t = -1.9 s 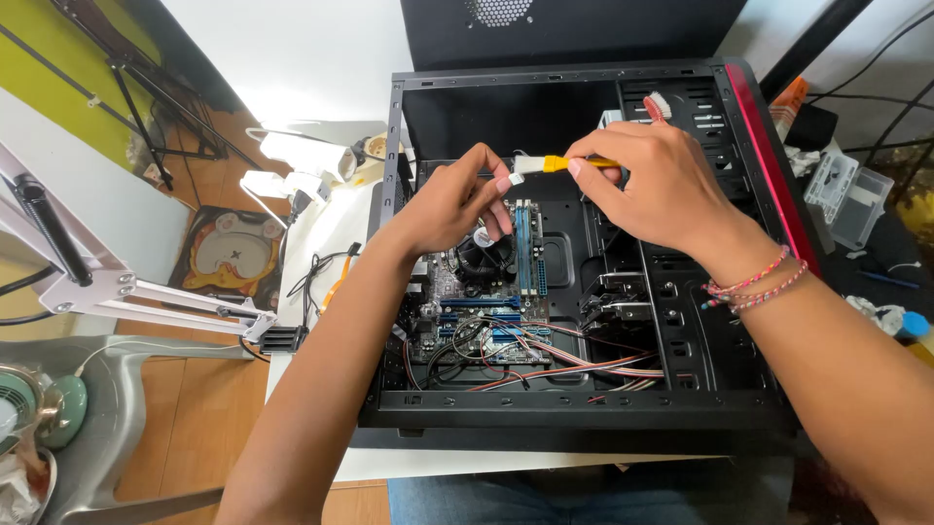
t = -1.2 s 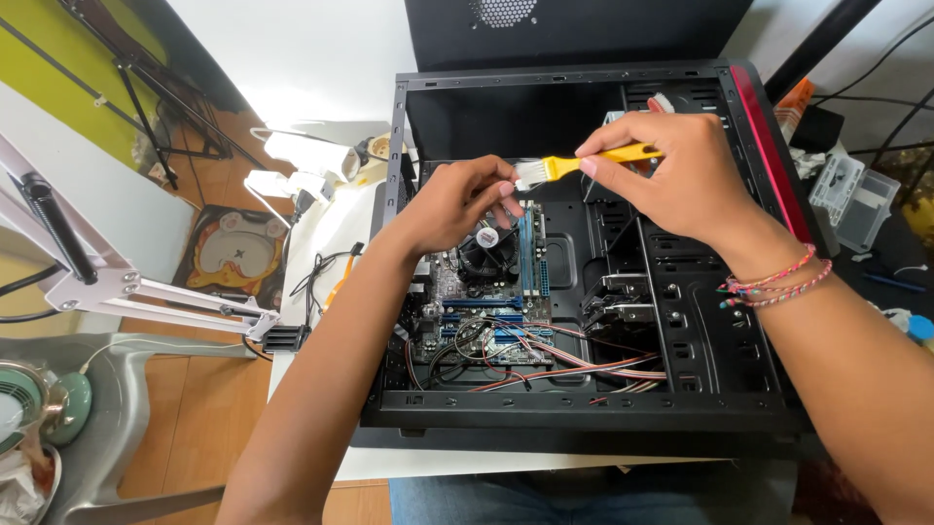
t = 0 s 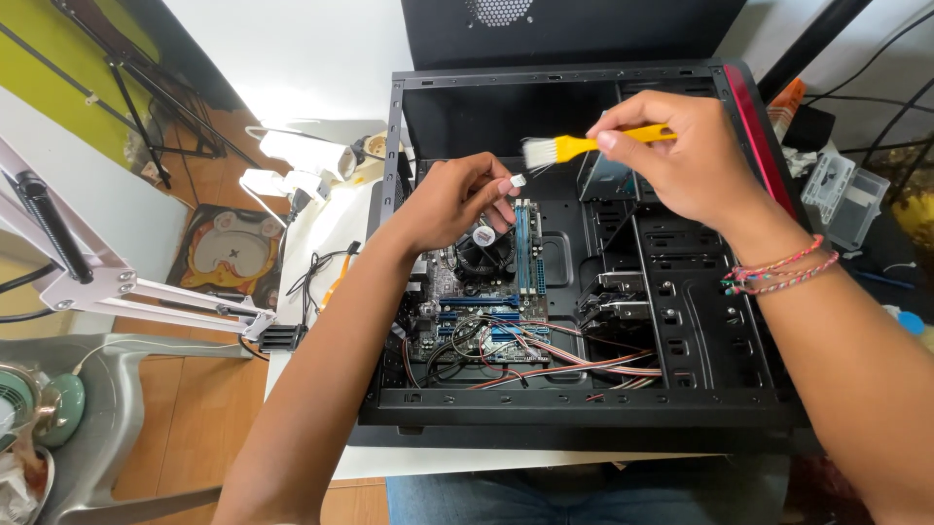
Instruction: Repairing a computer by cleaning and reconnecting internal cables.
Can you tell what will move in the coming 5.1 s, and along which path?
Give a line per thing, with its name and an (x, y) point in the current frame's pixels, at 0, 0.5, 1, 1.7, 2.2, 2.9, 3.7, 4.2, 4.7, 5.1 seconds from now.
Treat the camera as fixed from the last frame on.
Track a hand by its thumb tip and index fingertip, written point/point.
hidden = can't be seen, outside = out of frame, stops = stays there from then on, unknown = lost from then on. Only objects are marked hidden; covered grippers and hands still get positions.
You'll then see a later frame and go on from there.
yellow-handled paintbrush: (591, 143) (647, 164) stops
fan cable with white connector: (517, 181) (515, 181) (515, 178) (487, 172) (476, 174) (492, 174) (486, 183) stops
left hand: (506, 182)/(507, 193) (505, 184)/(508, 190) (507, 182)/(508, 179) (490, 185)/(478, 151) (464, 189)/(460, 193) (467, 171)/(476, 160) (459, 192)/(467, 179) stops
right hand: (602, 139)/(597, 131) (668, 173)/(672, 167) (662, 179)/(672, 169) (504, 181)/(494, 169) (491, 168)/(481, 163) (502, 181)/(498, 177) (506, 183)/(502, 178) (501, 187)/(496, 178) (503, 190)/(498, 186) (506, 191)/(509, 188)

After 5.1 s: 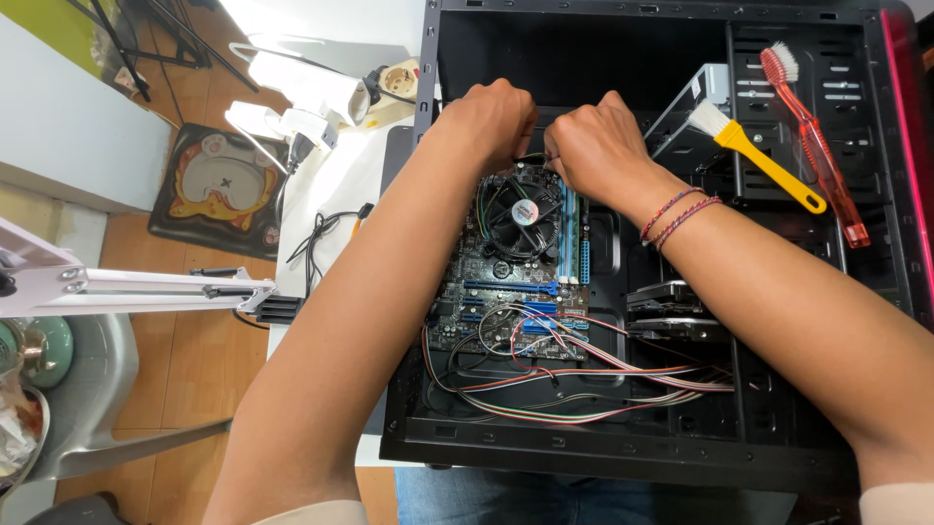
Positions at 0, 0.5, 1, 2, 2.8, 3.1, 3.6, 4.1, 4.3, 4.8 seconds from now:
bunch of thin multicolored wires with black connectors: (520, 316) (520, 316) (520, 316) (520, 316) (516, 326) (504, 321) (556, 299) (569, 269) stops
left hand: (501, 162)/(513, 150) (500, 170)/(514, 153) (500, 168)/(515, 153) (510, 178)/(524, 136) (543, 187)/(539, 152) (520, 274)/(516, 245) (555, 325)/(563, 291) (536, 291)/(554, 269) (537, 293)/(555, 268) (541, 281)/(551, 261)
right hand: (556, 161)/(560, 159) (563, 159)/(564, 161) (565, 158)/(564, 161) (550, 164)/(560, 156) (545, 371)/(547, 321) (546, 311)/(526, 296) (597, 309)/(575, 287) (634, 296)/(624, 266) (628, 296)/(609, 260) (606, 291)/(611, 267)

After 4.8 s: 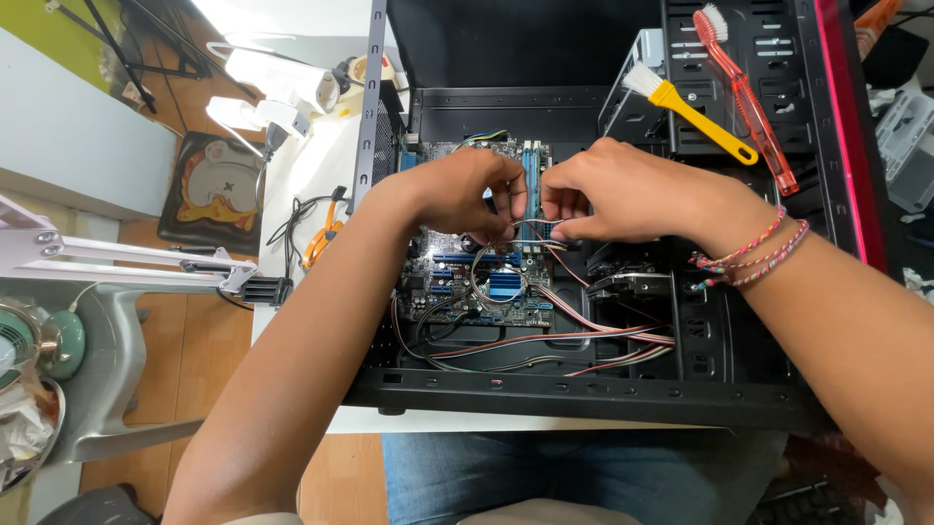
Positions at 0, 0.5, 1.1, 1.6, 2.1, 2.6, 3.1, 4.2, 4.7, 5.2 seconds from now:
red toothbrush: (744, 98) (744, 98) (744, 98) (744, 98) (744, 98) (744, 98) (744, 98) (749, 78) (696, 77) (677, 96)
bunch of thin multicolored wires with black connectors: (534, 226) (512, 233) (509, 231) (532, 195) (537, 143) (525, 96) (551, 105) (545, 131) stops
left hand: (501, 236)/(509, 217) (505, 217)/(511, 211) (518, 212)/(526, 202) (497, 211)/(530, 183) (534, 159)/(525, 167) (524, 118)/(522, 114) (574, 148)/(553, 119) (577, 153)/(564, 153) (564, 152)/(559, 139) (558, 150)/(559, 138)
right hand: (558, 238)/(562, 217) (541, 239)/(563, 207) (532, 260)/(544, 249) (579, 154)/(584, 134) (582, 147)/(579, 141) (576, 138)/(578, 137) (581, 114)/(573, 123) (747, 57)/(756, 46) (669, 111)/(675, 90) (630, 135)/(637, 116)

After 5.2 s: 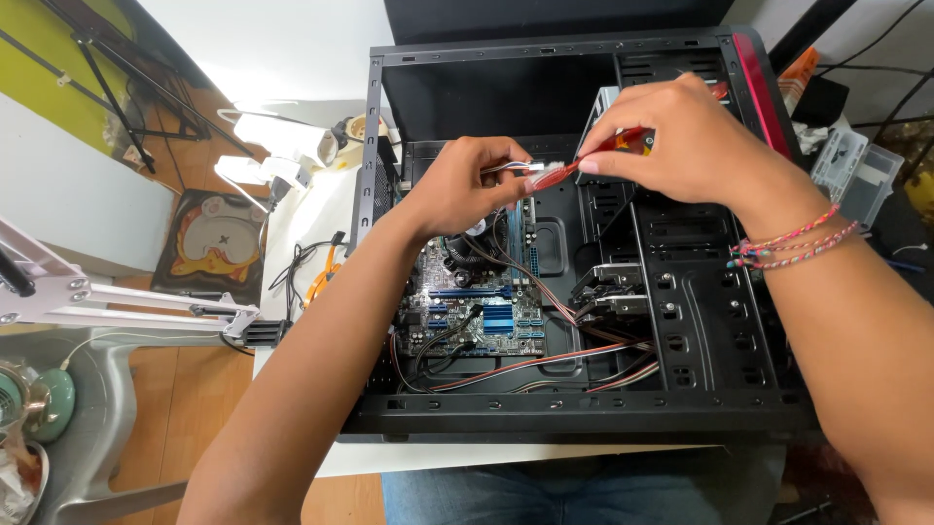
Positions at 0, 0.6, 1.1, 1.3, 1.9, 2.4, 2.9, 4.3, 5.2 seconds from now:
red toothbrush: (625, 139) (621, 130) (626, 130) (627, 127) (627, 132) (639, 99) (574, 163) (589, 146) (621, 119)
bunch of thin multicolored wires with black connectors: (515, 168) (515, 162) (517, 159) (516, 159) (516, 162) (515, 164) (514, 165) (527, 166) (520, 150)
left hand: (530, 186)/(530, 176) (534, 180)/(524, 180) (533, 181)/(525, 178) (532, 180)/(524, 179) (531, 180)/(523, 180) (531, 178)/(523, 177) (531, 184)/(530, 179) (546, 180)/(546, 153) (526, 151)/(530, 154)
right hand: (587, 171)/(592, 155) (588, 154)/(591, 138) (588, 151)/(592, 134) (590, 146)/(593, 131) (585, 161)/(591, 144) (608, 110)/(617, 95) (547, 181)/(548, 159) (559, 161)/(571, 153) (584, 131)/(592, 118)

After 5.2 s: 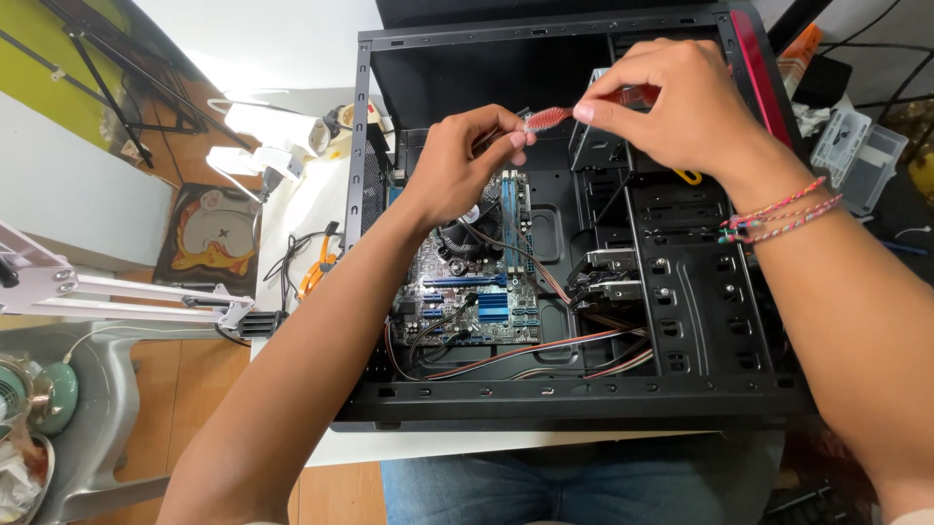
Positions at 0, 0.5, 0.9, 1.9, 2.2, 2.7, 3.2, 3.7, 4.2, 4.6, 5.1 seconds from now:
red toothbrush: (620, 99) (618, 97) (627, 106) (618, 116) (613, 111) (613, 112) (614, 110) (612, 117) (613, 117) (617, 98) (631, 64)
left hand: (523, 136)/(528, 139) (520, 135)/(523, 146) (525, 137)/(517, 145) (529, 136)/(514, 161) (527, 134)/(521, 154) (525, 131)/(528, 148) (522, 129)/(529, 145) stops
right hand: (582, 114)/(591, 100) (581, 116)/(589, 98) (596, 115)/(607, 107) (579, 125)/(588, 117) (578, 119)/(580, 109) (590, 124)/(586, 105) (589, 124)/(588, 105) (584, 131)/(582, 113) (583, 136)/(580, 115) (592, 117)/(589, 96) (613, 71)/(617, 59)

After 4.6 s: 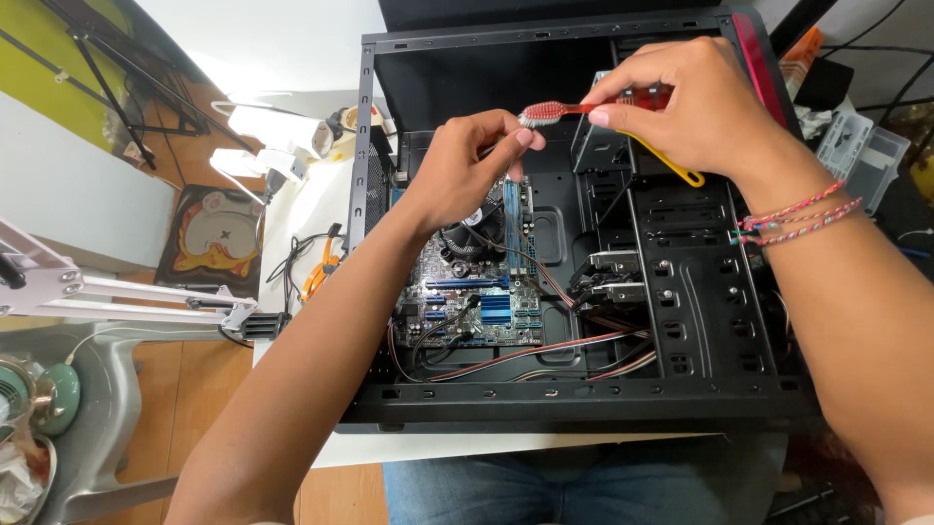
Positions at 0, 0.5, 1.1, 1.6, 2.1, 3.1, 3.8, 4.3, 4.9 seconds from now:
red toothbrush: (620, 102) (634, 69) (591, 112) (604, 104) (608, 100) (600, 137) (593, 130) stops
bunch of thin multicolored wires with black connectors: (518, 131) (524, 134) (535, 143) (538, 139) (518, 123) (507, 128) stops
left hand: (528, 133)/(536, 148) (523, 139)/(534, 145) (534, 149)/(545, 128) (534, 140)/(552, 120) (522, 131)/(517, 126) (510, 117)/(498, 113) stops
right hand: (595, 121)/(592, 101) (616, 76)/(620, 64) (553, 121)/(566, 104) (560, 115)/(565, 94) (569, 105)/(578, 86) (567, 156)/(558, 148) (563, 141)/(553, 132) (570, 160)/(561, 157) (565, 151)/(569, 143)

